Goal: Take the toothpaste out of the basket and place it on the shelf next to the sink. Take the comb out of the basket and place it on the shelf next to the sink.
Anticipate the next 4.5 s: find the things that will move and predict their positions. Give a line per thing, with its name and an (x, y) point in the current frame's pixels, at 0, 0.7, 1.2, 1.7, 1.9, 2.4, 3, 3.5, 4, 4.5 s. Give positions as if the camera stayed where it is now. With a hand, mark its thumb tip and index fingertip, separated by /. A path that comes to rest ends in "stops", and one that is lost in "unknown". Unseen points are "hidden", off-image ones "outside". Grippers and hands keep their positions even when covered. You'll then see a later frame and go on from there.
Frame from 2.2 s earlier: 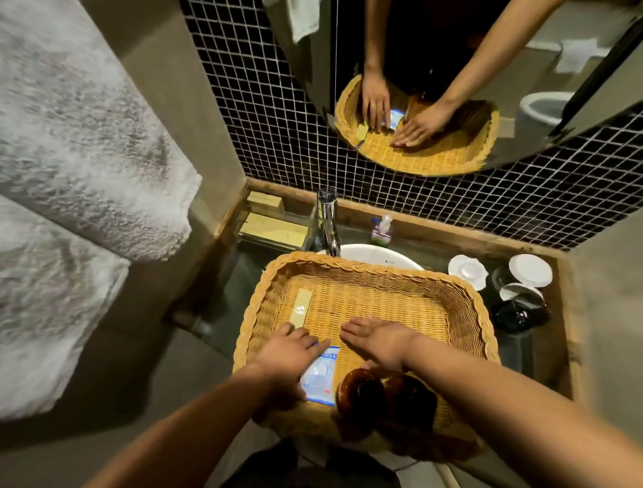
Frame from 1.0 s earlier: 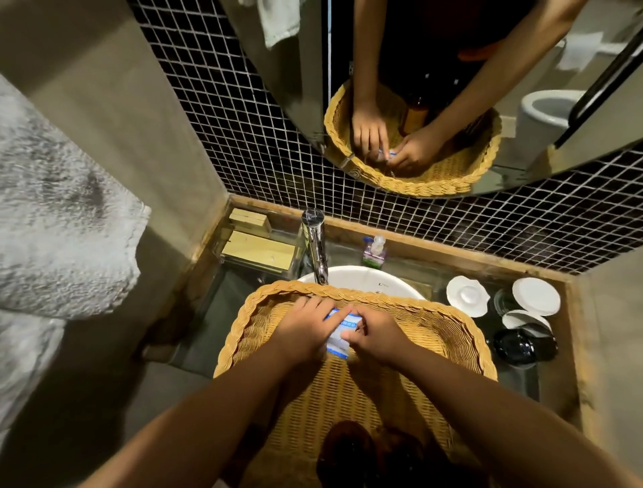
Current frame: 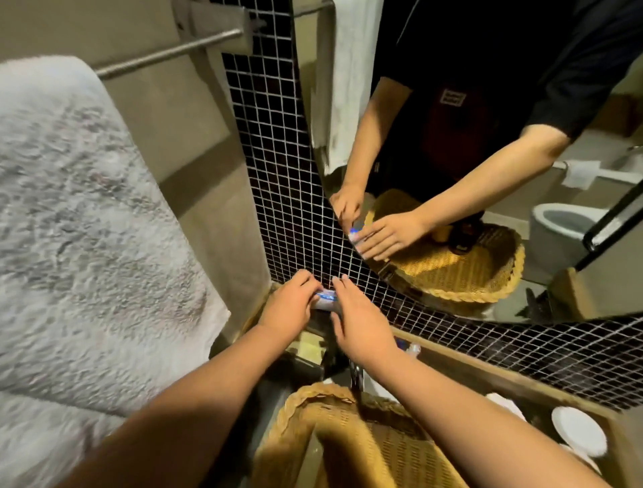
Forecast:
blue and white toothpaste packet: (325, 300) (315, 314) (321, 319) stops
long pale yellow comb box: (310, 465) (310, 465) (310, 465) (310, 465) (310, 465) (310, 465) (310, 465) (310, 465) (312, 442) (377, 473)
left hand: (315, 297)/(321, 289) (308, 313)/(311, 306) (318, 321)/(320, 315) (305, 338)/(308, 307) (304, 340)/(306, 310) (300, 338)/(300, 306) (330, 379)/(331, 346) (339, 451)/(339, 407) outside/(327, 461) outside/(382, 481)
right hand: (333, 313)/(337, 277) (310, 335)/(316, 307) (311, 335)/(313, 307) (311, 345)/(329, 314) unknown

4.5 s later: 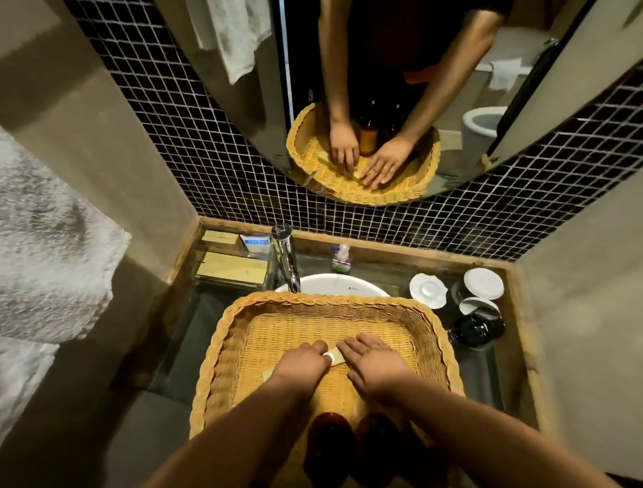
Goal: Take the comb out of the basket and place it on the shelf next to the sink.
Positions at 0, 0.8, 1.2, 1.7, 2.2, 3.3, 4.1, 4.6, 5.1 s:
long pale yellow comb box: (330, 359) (310, 305) (249, 253) (224, 250) (228, 263) (229, 264) (233, 260) (236, 261) (238, 262)
left hand: (322, 369)/(326, 358) (284, 326)/(299, 297) (213, 260)/(232, 229) (200, 273)/(210, 234) (209, 285)/(214, 257) (218, 290)/(218, 255) (215, 289)/(217, 259) (219, 291)/(221, 266) (231, 290)/(230, 269)
right hand: (349, 368)/(339, 336) (340, 321)/(310, 296) (279, 265)/(247, 239) (252, 258)/(231, 237) (249, 261)/(235, 245) (253, 269)/(241, 250) (229, 283)/(241, 255) (228, 285)/(244, 263) (230, 284)/(243, 262)

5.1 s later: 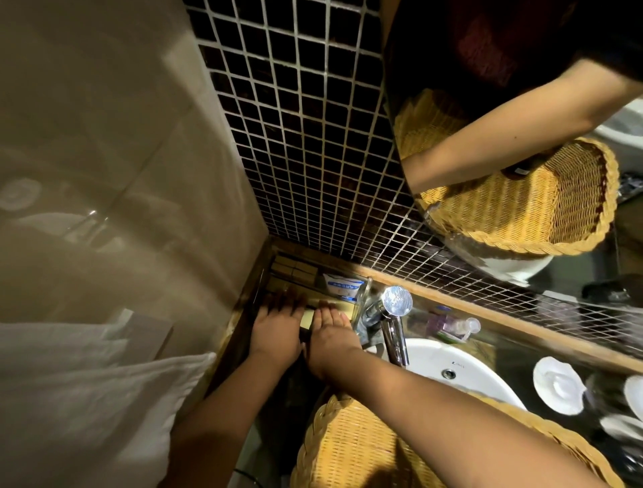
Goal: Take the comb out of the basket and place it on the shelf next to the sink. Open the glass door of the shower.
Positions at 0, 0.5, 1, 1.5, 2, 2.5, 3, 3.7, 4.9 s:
long pale yellow comb box: (310, 299) (311, 297) (288, 303) (288, 303) (288, 303) (288, 303) hidden hidden hidden
left hand: (301, 339)/(300, 307) (289, 349)/(297, 308) (296, 343)/(302, 296) (396, 342)/(390, 291) outside outside unknown
right hand: (304, 338)/(319, 305) (319, 362)/(317, 305) (332, 330)/(325, 294) (431, 380)/(453, 297) outside unknown

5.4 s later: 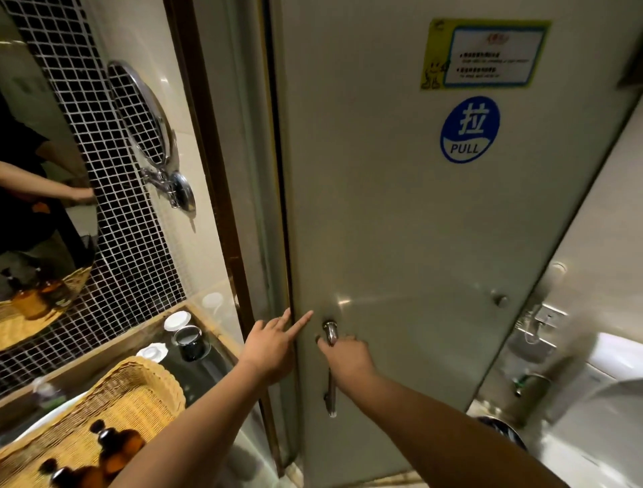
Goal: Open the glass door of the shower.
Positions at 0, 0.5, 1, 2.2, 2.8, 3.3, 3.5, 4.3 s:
frosted glass shower door: (427, 231) (420, 243) (405, 258) (589, 367) outside outside outside outside
left hand: (293, 347)/(307, 304) (294, 345)/(277, 283) (274, 343)/(300, 304) outside outside outside outside (517, 421)/(532, 379)
right hand: (343, 355)/(324, 334) (309, 391)/(303, 328) (303, 368)/(305, 315) outside/(561, 472) outside outside outside (558, 387)/(584, 344)

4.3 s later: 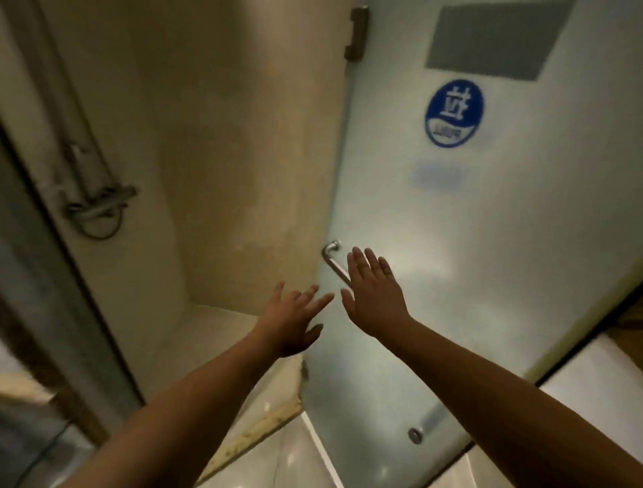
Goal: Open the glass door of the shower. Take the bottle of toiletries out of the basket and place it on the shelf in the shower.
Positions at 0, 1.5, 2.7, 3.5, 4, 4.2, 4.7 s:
amber pump bottle with yellow label: hidden outside outside outside outside (25, 307) (181, 273)
amber pump bottle with dark label: outside outside outside outside outside (68, 261) (232, 264)
left hand: (324, 323)/(329, 290) outside outside outside outside (45, 334)/(54, 296) (203, 279)/(198, 250)
right hand: (342, 287)/(353, 252) outside outside outside outside (36, 272)/(77, 248) (210, 264)/(236, 249)

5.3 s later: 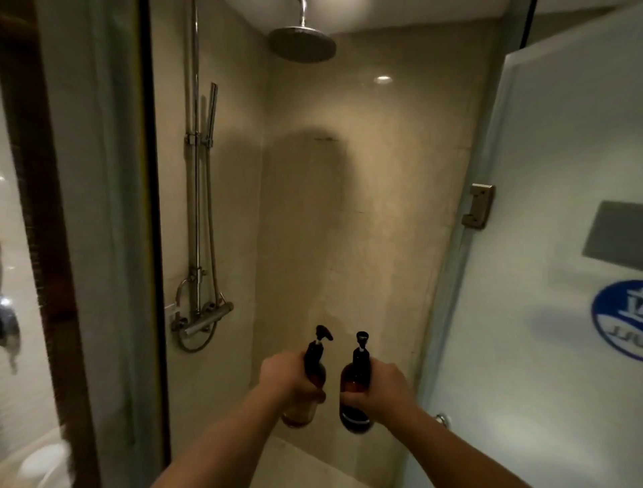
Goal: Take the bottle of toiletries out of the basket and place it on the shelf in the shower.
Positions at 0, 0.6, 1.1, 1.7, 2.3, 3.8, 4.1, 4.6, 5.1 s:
amber pump bottle with yellow label: (304, 390) (298, 343) (287, 328) (245, 295) (197, 263) (137, 287) (142, 286) (140, 287) (124, 295)
amber pump bottle with dark label: (357, 395) (331, 345) (314, 324) (271, 292) (218, 269) (164, 276) (170, 275) (163, 278) (150, 284)
left hand: (332, 399)/(315, 365) (316, 347)/(304, 326) (302, 332)/(291, 317) (255, 298)/(239, 287) (204, 266)/(186, 255) (143, 290)/(112, 278) (143, 300)/(138, 272) (141, 295)/(131, 273) (124, 298)/(113, 284)
right hand: (339, 398)/(352, 376) (319, 349)/(328, 334) (304, 329)/(312, 320) (264, 296)/(266, 292) (208, 277)/(207, 271) (152, 287)/(141, 269) (160, 284)/(153, 269) (155, 293)/(142, 275) (143, 302)/(129, 280)

